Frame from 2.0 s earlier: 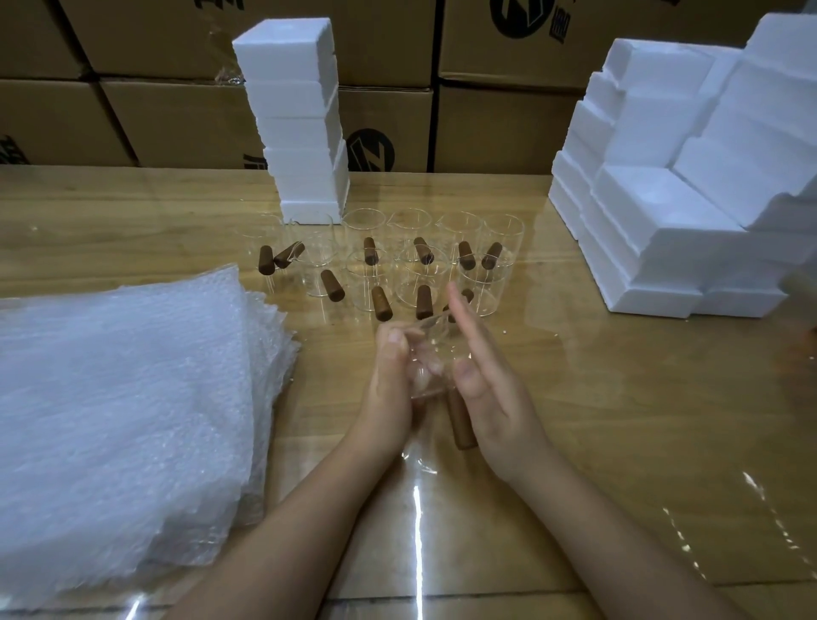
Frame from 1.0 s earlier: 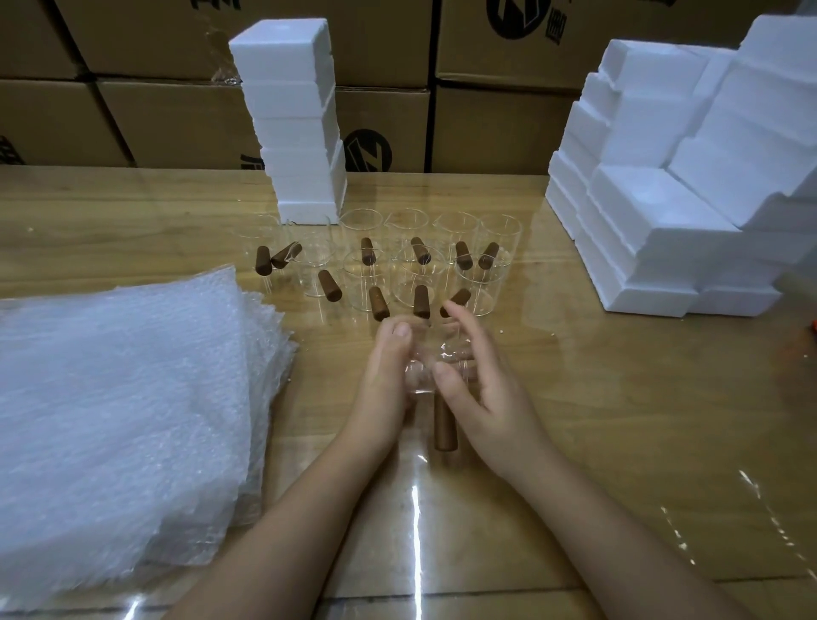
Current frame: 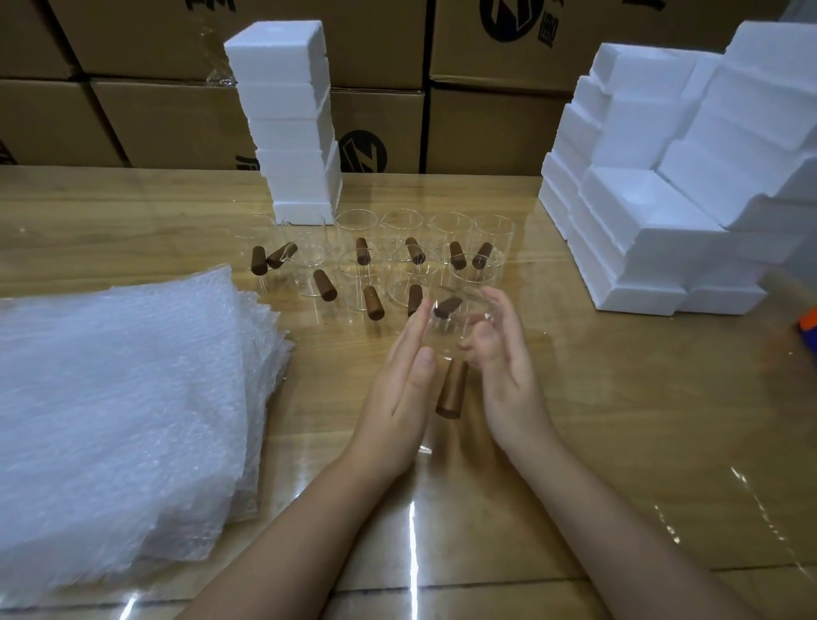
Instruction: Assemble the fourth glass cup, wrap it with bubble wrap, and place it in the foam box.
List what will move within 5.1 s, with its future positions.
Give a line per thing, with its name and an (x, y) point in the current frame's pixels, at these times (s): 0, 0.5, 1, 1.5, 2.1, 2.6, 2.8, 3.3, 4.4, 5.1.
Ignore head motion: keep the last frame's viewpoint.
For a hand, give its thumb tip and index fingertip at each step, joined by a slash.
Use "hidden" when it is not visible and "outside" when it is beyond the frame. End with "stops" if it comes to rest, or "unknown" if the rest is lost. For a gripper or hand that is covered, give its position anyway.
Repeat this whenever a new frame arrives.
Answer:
glass cup with wooden handle: (457, 325) (441, 345) (477, 327) (440, 354) (446, 365) (438, 377) (441, 369) (436, 366) (439, 348) (434, 346)
left hand: (437, 337)/(432, 300) (446, 346)/(411, 290) (472, 360)/(442, 300) (449, 351)/(432, 290) (429, 325)/(451, 336) (420, 330)/(448, 345) (425, 324)/(443, 336) (436, 342)/(435, 321) (413, 314)/(456, 310) (402, 315)/(435, 341)
right hand: (476, 324)/(473, 287) (449, 342)/(450, 303) (498, 309)/(477, 295) (458, 332)/(433, 322) (444, 353)/(446, 316) (435, 361)/(429, 328) (441, 352)/(441, 324) (445, 341)/(432, 331) (443, 364)/(440, 305) (482, 318)/(465, 298)

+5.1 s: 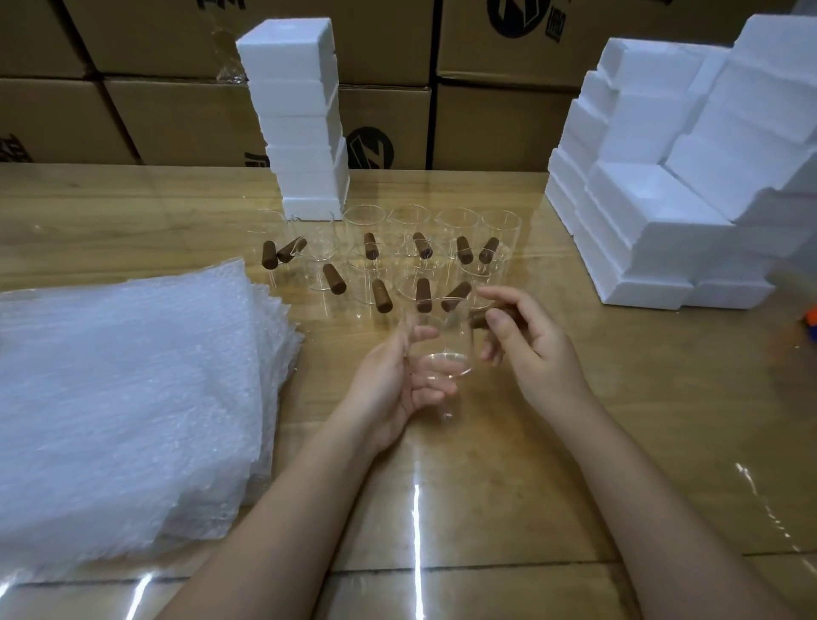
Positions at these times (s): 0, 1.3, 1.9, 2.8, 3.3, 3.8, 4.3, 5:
glass cup with wooden handle: (442, 337) (447, 304) (443, 301) (411, 305) (436, 298) (439, 303) (436, 306) (432, 315)
left hand: (411, 307)/(443, 333) (413, 311)/(433, 326) (408, 311)/(430, 307) (440, 330)/(392, 278) (414, 313)/(415, 314) (425, 316)/(417, 291) (413, 327)/(405, 286) (464, 350)/(418, 283)
right hand: (489, 310)/(473, 290) (468, 325)/(432, 309) (476, 317)/(456, 305) (466, 324)/(449, 304) (519, 288)/(508, 308) (512, 299)/(502, 298) (508, 292)/(477, 312) (473, 330)/(465, 319)

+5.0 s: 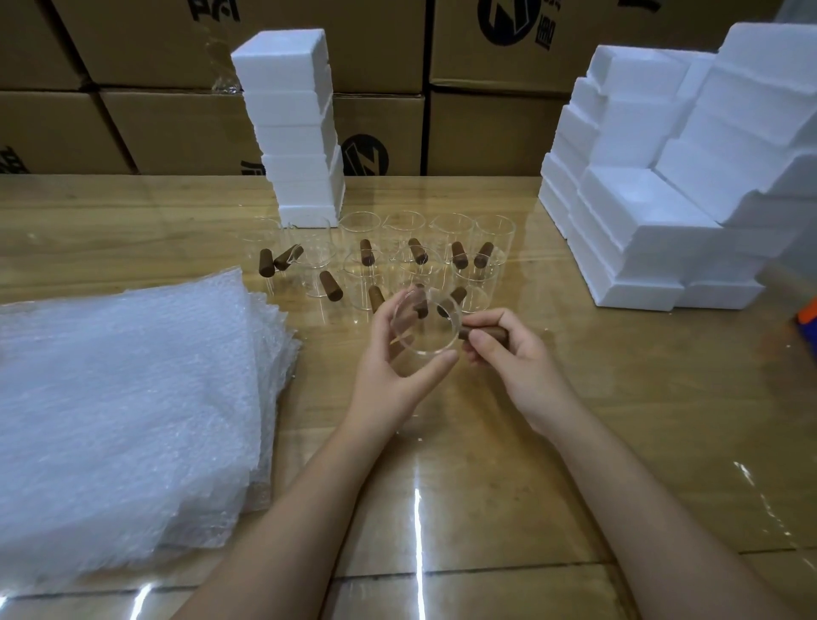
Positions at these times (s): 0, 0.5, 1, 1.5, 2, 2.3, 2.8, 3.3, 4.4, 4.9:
glass cup with wooden handle: (428, 321) (396, 337) (418, 329) (426, 336) (464, 293) (517, 267) (549, 255) (535, 258) hidden hidden
bubble wrap sheet: (117, 417) (117, 417) (117, 417) (117, 417) (101, 402) (298, 295) (394, 418) (383, 411) (446, 344) (472, 357)
left hand: (460, 355)/(413, 290) (399, 311)/(399, 302) (408, 315)/(408, 291) (441, 323)/(414, 283) (191, 364)/(201, 386) (312, 393)/(372, 390) (481, 405)/(433, 407) (450, 386)/(430, 403) (559, 410)/(533, 427) (441, 246)/(411, 228)
right hand: (468, 335)/(461, 324) (441, 353)/(434, 341) (460, 343)/(448, 333) (460, 336)/(443, 374) (500, 305)/(475, 338) (542, 291)/(512, 318) (564, 285)/(530, 306) (553, 287)/(522, 311) unknown

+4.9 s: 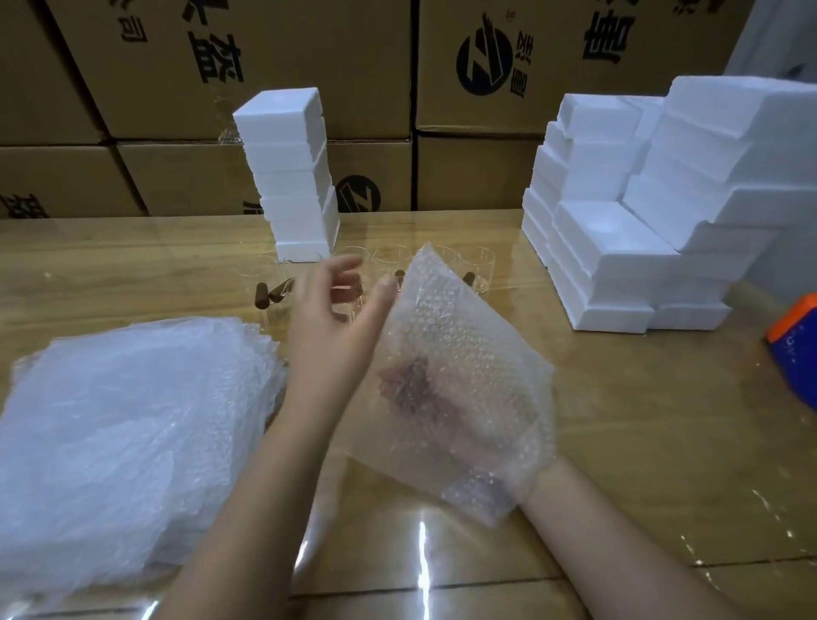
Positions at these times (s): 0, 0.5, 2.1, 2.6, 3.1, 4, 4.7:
glass cup with wooden handle: hidden (407, 353) (445, 362) (389, 356) (457, 368) (403, 357) (465, 364)
bubble wrap sheet: (437, 378) (461, 388) (442, 414) (385, 378) (451, 380) (399, 355) (455, 365)
left hand: (407, 279)/(383, 263) (403, 313)/(423, 337) (447, 381)/(436, 323) unknown

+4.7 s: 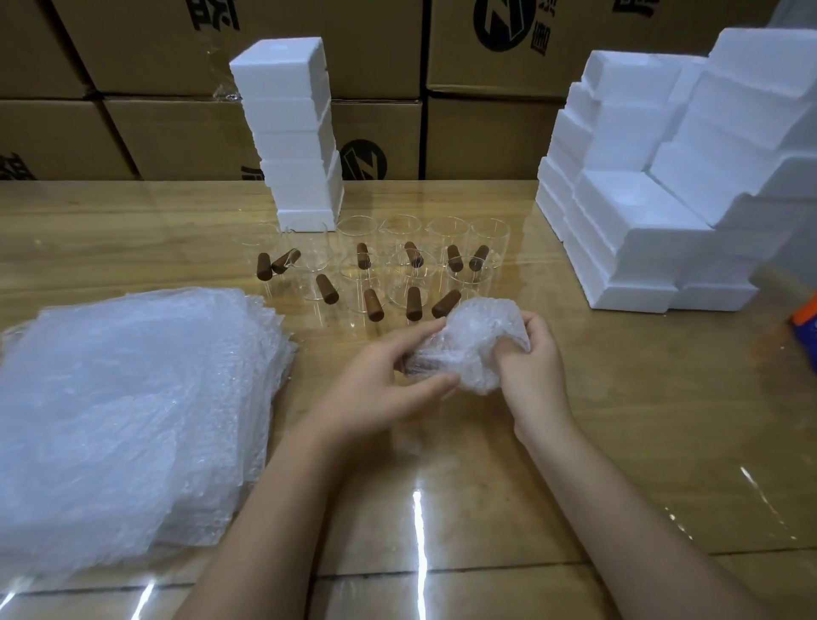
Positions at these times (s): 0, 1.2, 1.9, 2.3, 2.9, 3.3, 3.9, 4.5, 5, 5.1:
glass cup with wooden handle: (483, 343) (459, 330) (441, 335) (464, 351) (455, 343) (445, 345) (470, 377) (425, 360) (421, 380) (422, 384)
bubble wrap sheet: (475, 344) (456, 330) (441, 333) (464, 351) (455, 343) (445, 345) (470, 377) (425, 360) (418, 377) (428, 384)
left hand: (457, 379)/(451, 313) (439, 356)/(415, 331) (430, 347)/(430, 298) (444, 364)/(442, 282) (437, 366)/(420, 308) (413, 364)/(410, 304) (478, 411)/(471, 318) (467, 386)/(441, 327) (460, 387)/(438, 345) (450, 376)/(432, 343)
right hand: (495, 338)/(494, 318) (454, 358)/(479, 283) (442, 363)/(457, 287) (452, 368)/(464, 305) (475, 367)/(462, 305) (448, 368)/(452, 306) (474, 372)/(479, 385) (431, 365)/(421, 354) (418, 384)/(401, 389) (440, 337)/(420, 352)

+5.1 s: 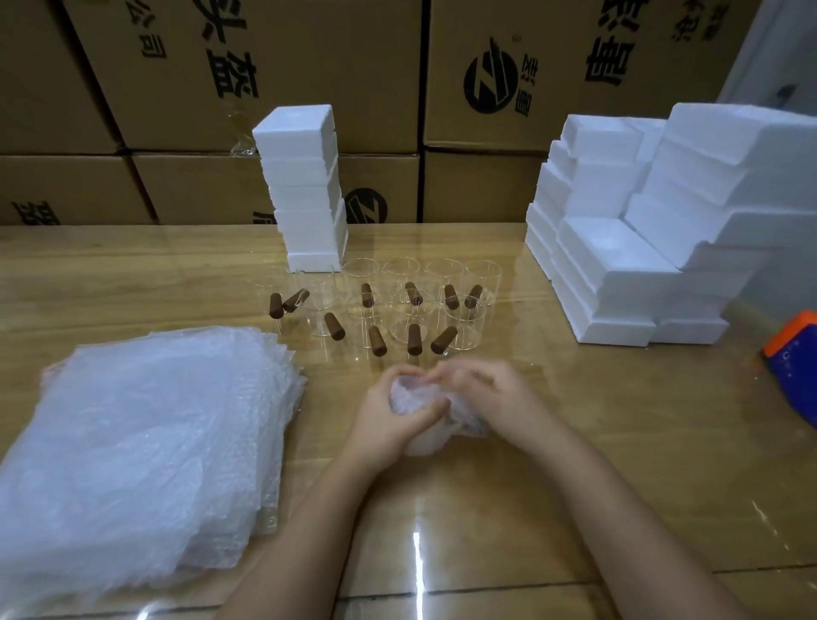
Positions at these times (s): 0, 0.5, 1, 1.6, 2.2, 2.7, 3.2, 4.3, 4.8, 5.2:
glass cup with wooden handle: (424, 413) (412, 409) (380, 367) (413, 394) (409, 432) (419, 428) (419, 428) hidden hidden hidden
bubble wrap sheet: (429, 413) (422, 406) (389, 364) (419, 392) (410, 431) (423, 428) (423, 428) hidden hidden hidden
white foam box base: (617, 258) (625, 248) (486, 345) (446, 463) (444, 473) (436, 507) stops
white foam box lid: (614, 304) (614, 304) (614, 304) (614, 304) (614, 304) (614, 304) (607, 277) (445, 427) (446, 429) (449, 437)
left hand: (449, 406)/(431, 376) (431, 391)/(422, 374) (388, 342)/(393, 320) (438, 388)/(423, 346) (348, 368)/(391, 359) (393, 393)/(409, 394) (387, 389)/(404, 400) (367, 382)/(377, 368) (369, 387)/(382, 375) (366, 395)/(393, 403)
right hand: (439, 370)/(422, 384) (607, 278)/(618, 267) (530, 385)/(536, 380) (462, 346)/(452, 396) (445, 377)/(452, 413) (455, 359)/(477, 387) (609, 309)/(602, 272) (501, 375)/(492, 383) (499, 373)/(485, 377) (501, 377)/(493, 372)

